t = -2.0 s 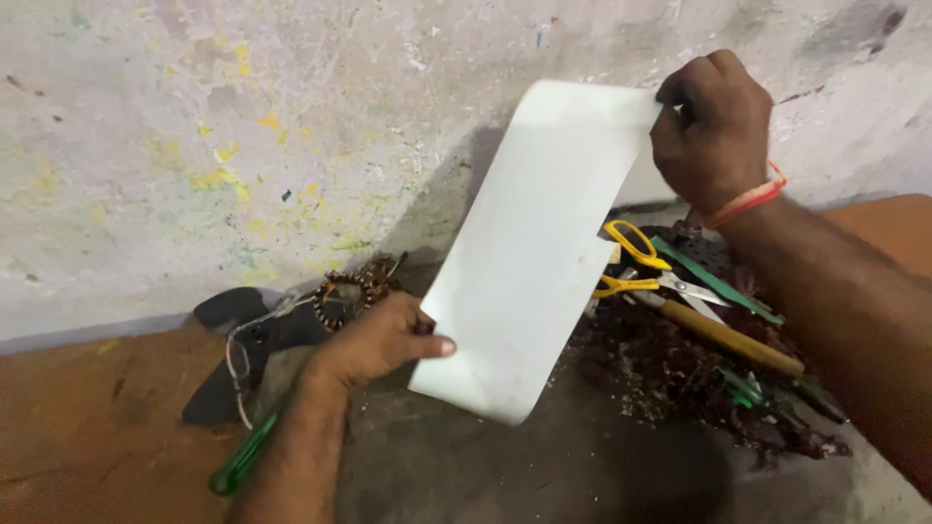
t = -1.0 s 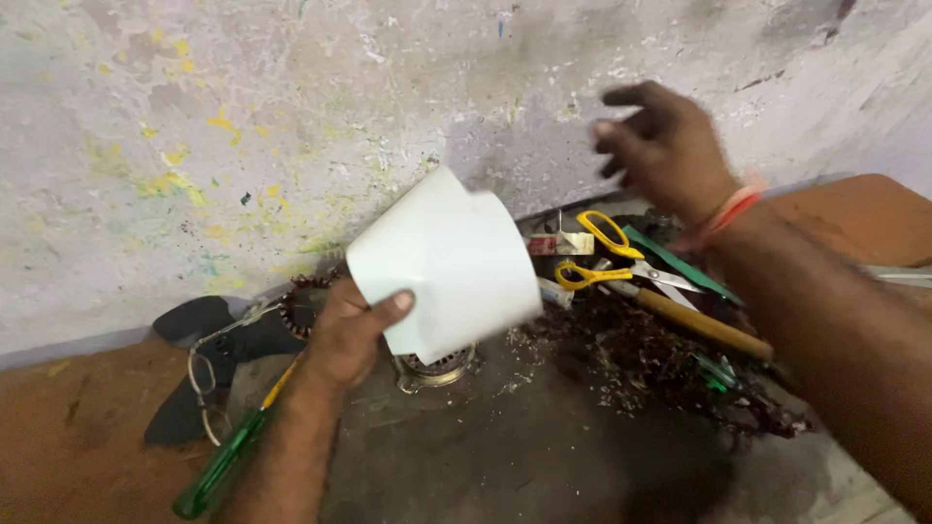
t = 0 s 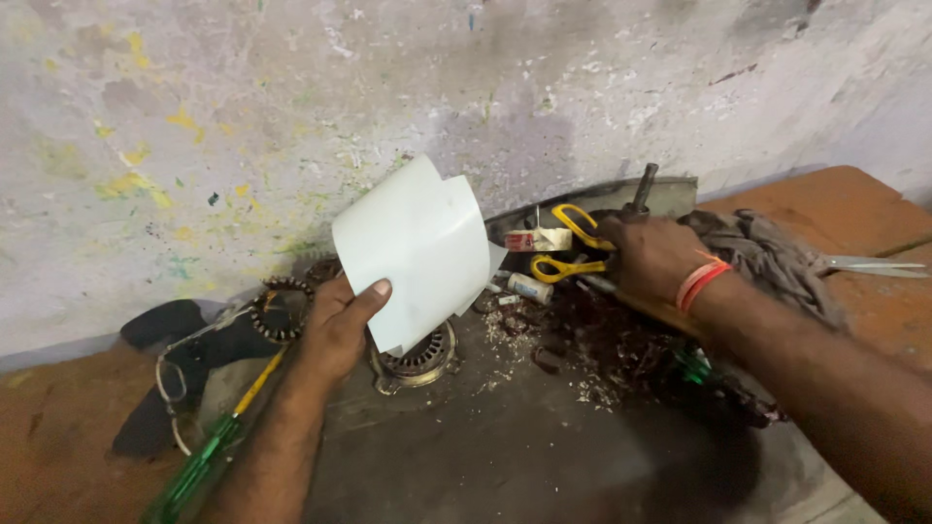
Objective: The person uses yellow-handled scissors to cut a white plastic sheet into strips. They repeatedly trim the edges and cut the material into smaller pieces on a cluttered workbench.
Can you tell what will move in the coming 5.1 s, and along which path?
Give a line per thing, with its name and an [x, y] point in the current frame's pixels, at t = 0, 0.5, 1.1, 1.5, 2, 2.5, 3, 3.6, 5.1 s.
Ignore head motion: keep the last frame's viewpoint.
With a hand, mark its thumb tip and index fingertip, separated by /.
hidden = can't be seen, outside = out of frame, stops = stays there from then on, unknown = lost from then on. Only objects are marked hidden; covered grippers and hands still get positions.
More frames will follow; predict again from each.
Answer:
yellow-handled scissors: [600, 256] [664, 182] [652, 265] stops
large yellow-handled scissors: [833, 263] [833, 263] [833, 263] [833, 263] [833, 263] [754, 255] [607, 276] [486, 283] [513, 275]
dark grey rag: [769, 262] [769, 262] [769, 262] [859, 184] [873, 227] [764, 232] stops
left hand: [384, 286]/[401, 275] [386, 286]/[400, 277] [387, 286]/[402, 273] [388, 285]/[402, 276] [389, 285]/[402, 274] [364, 274]/[391, 258] [359, 276]/[384, 259] [373, 282]/[385, 262] [381, 282]/[391, 256]
right hand: [614, 261]/[604, 237] [699, 216]/[691, 186] [752, 237]/[760, 205] [862, 147]/[856, 154] [852, 214]/[864, 203] [762, 234]/[763, 237] [613, 321]/[624, 239] [528, 352]/[519, 305] [517, 335]/[534, 228]

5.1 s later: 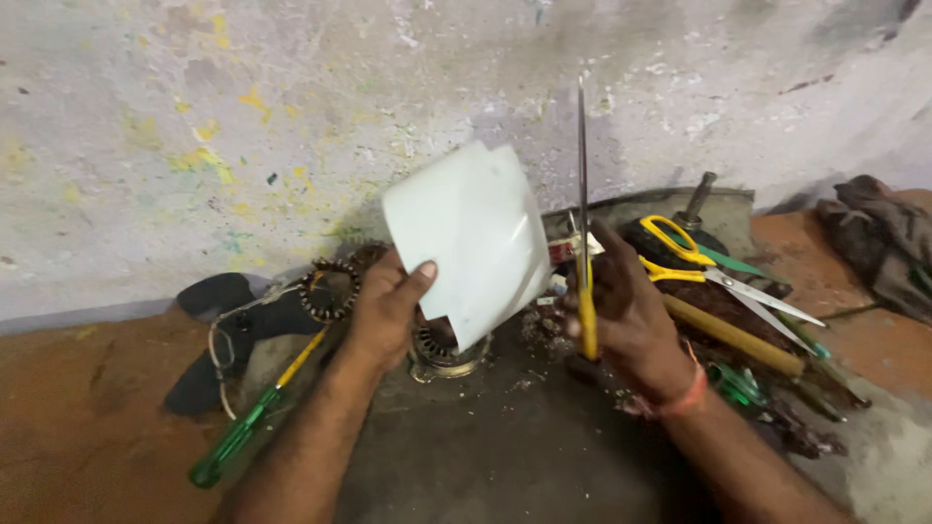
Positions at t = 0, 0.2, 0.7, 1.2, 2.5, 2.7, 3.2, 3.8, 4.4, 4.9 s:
white plastic sheet: [469, 239] [478, 247] [499, 255] [448, 206] [460, 184] [460, 183] [459, 182] [457, 182] stops
large yellow-handled scissors: [585, 262] [592, 241] [607, 233] [598, 237] [493, 345] [494, 348] stops
left hand: [434, 265]/[443, 242] [442, 273]/[454, 247] [509, 336]/[506, 302] [423, 250]/[430, 241] [437, 242]/[430, 208] stops
right hand: [569, 327]/[590, 222] [546, 282]/[585, 212] [564, 271]/[602, 218] [551, 317]/[578, 237] [542, 421]/[502, 355] [536, 422]/[502, 353] [533, 427]/[507, 354] [531, 440]/[503, 360] stops

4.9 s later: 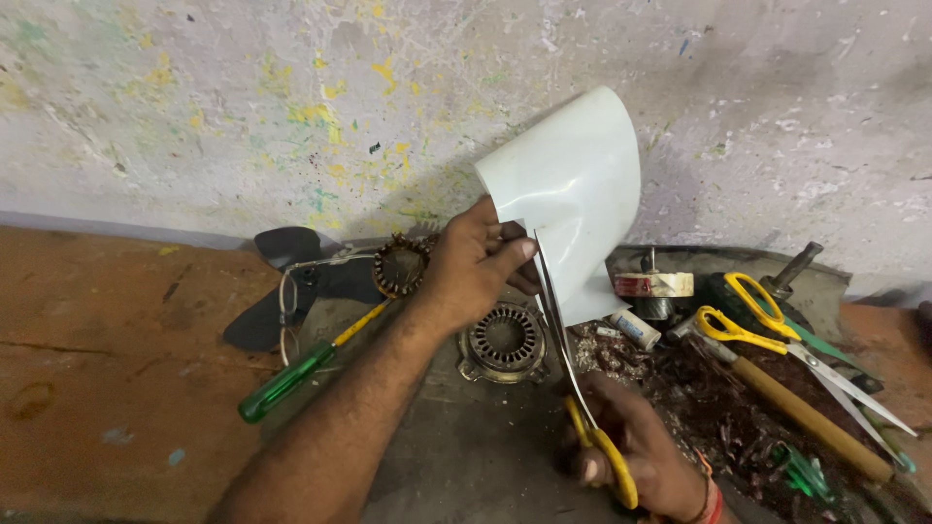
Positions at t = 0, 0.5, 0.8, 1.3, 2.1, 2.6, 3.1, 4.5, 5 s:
white plastic sheet: [565, 192] [568, 195] [572, 195] [575, 190] [578, 201] [582, 200] [607, 221] [616, 228] [586, 218]
large yellow-handled scissors: [568, 371] [568, 366] [565, 366] [569, 366] [571, 360] [577, 369] [591, 364] [591, 381] [595, 397]
left hand: [529, 245]/[536, 210] [523, 248]/[532, 202] [513, 247]/[528, 203] [495, 212]/[501, 190] [530, 249]/[512, 172] [533, 252]/[518, 176] [562, 286]/[555, 203] [565, 274]/[565, 207] [563, 291]/[557, 183]
right hand: [583, 470]/[566, 384] [586, 465]/[582, 383] [576, 467]/[563, 394] [572, 469]/[564, 398] [596, 475]/[604, 385] [584, 470]/[600, 384] [590, 460]/[586, 377] stops

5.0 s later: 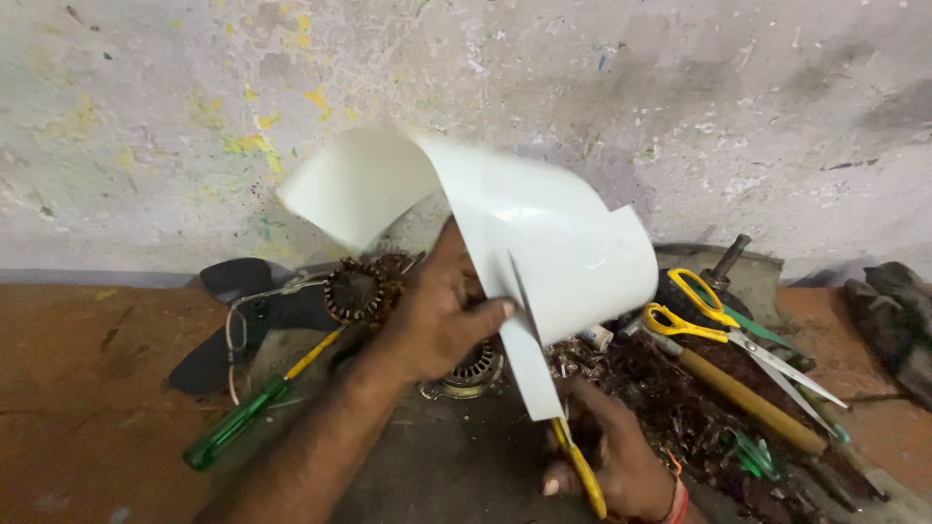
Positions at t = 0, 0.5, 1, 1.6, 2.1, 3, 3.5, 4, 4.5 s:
white plastic sheet: [527, 233] [544, 230] [516, 235] [544, 258] [515, 246] [551, 269] [564, 273] [562, 271] [517, 241]
large yellow-handled scissors: [556, 405] [555, 393] [544, 393] [549, 392] [541, 397] [551, 393] [553, 382] [556, 389] [546, 399]
left hand: [511, 306]/[496, 201] [511, 310]/[501, 213] [482, 278]/[474, 218] [512, 302]/[512, 237] [457, 263]/[451, 189] [501, 291]/[501, 228] [510, 298]/[508, 224] [516, 299]/[512, 228] [468, 258]/[461, 199]
right hand: [542, 486]/[545, 392] [540, 477]/[541, 399] [538, 491]/[539, 405] [544, 481]/[550, 390] [533, 493]/[533, 408] [544, 464]/[539, 401] [552, 464]/[550, 386] [541, 469]/[534, 399] [539, 483]/[537, 403]

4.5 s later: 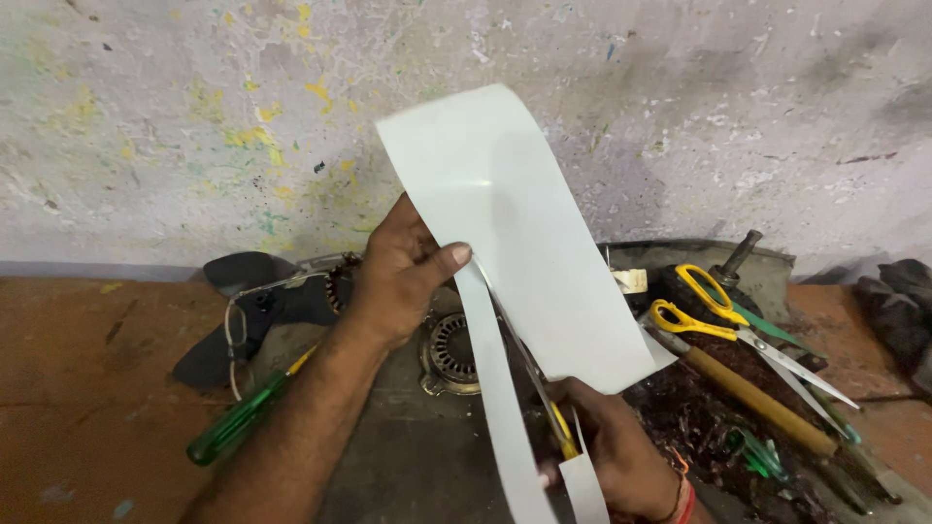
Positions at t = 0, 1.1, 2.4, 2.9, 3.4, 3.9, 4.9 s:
white plastic sheet: [517, 233] [552, 260] [565, 283] [583, 293] [583, 291] [595, 301] [595, 301]
large yellow-handled scissors: [545, 393] [550, 390] [548, 386] [560, 382] [560, 385] [572, 367] [577, 363]
narrow white plastic strip: hidden hidden hidden hidden hidden [405, 311] [340, 353]
left hand: [467, 250]/[460, 191] [486, 273]/[493, 219] [495, 274]/[501, 223] [532, 302]/[538, 260] [528, 303]/[537, 260] [277, 150]/[279, 133] [323, 195]/[352, 150]
right hand: [537, 477]/[536, 397] [562, 473]/[562, 380] [559, 466]/[573, 381] [562, 451]/[571, 371] [547, 448]/[546, 384] [536, 426]/[553, 361] [536, 425]/[555, 355]

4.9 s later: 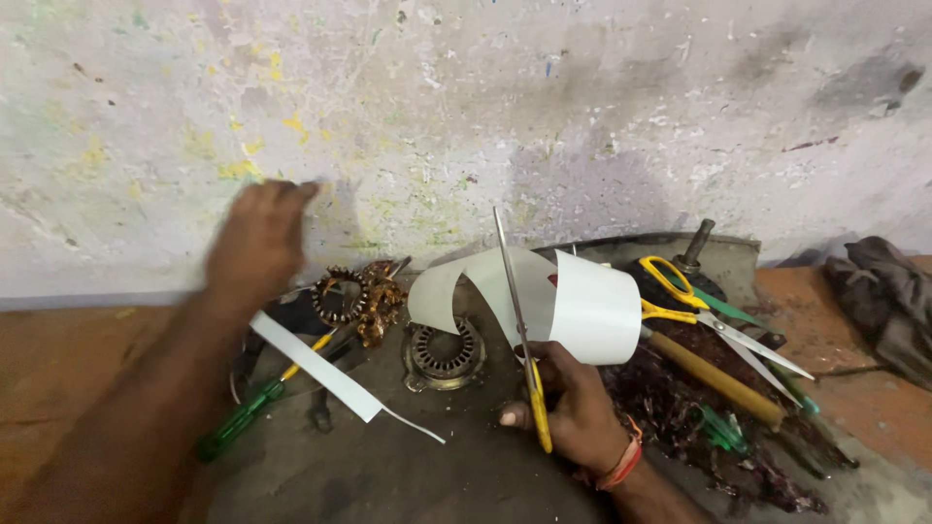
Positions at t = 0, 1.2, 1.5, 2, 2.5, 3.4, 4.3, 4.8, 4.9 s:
white plastic sheet: [550, 298] [468, 208] [415, 190] [378, 190] [400, 214] [408, 233] [416, 218] [414, 249] [423, 268]
large yellow-handled scissors: [527, 357] [577, 343] [538, 330] [511, 344] [493, 360] stops
narrow white plastic strip: [313, 364] [309, 344] [309, 344] [309, 344] [309, 344] [358, 440] [699, 292] [702, 306] [702, 306]
left hand: [295, 224]/[317, 182] [481, 249]/[487, 246] [409, 238]/[418, 224] [364, 224]/[375, 209] [382, 226]/[390, 232] [379, 244]/[386, 230] [392, 239]/[404, 232] [359, 245]/[398, 227] [357, 250]/[401, 231]
right hand: [499, 419]/[516, 353] [536, 370]/[580, 325] [515, 384]/[555, 341] [508, 389]/[530, 370] [441, 429]/[466, 415] [410, 500]/[388, 487] [645, 314]/[657, 275] [491, 331]/[501, 280] [485, 360]/[473, 308]

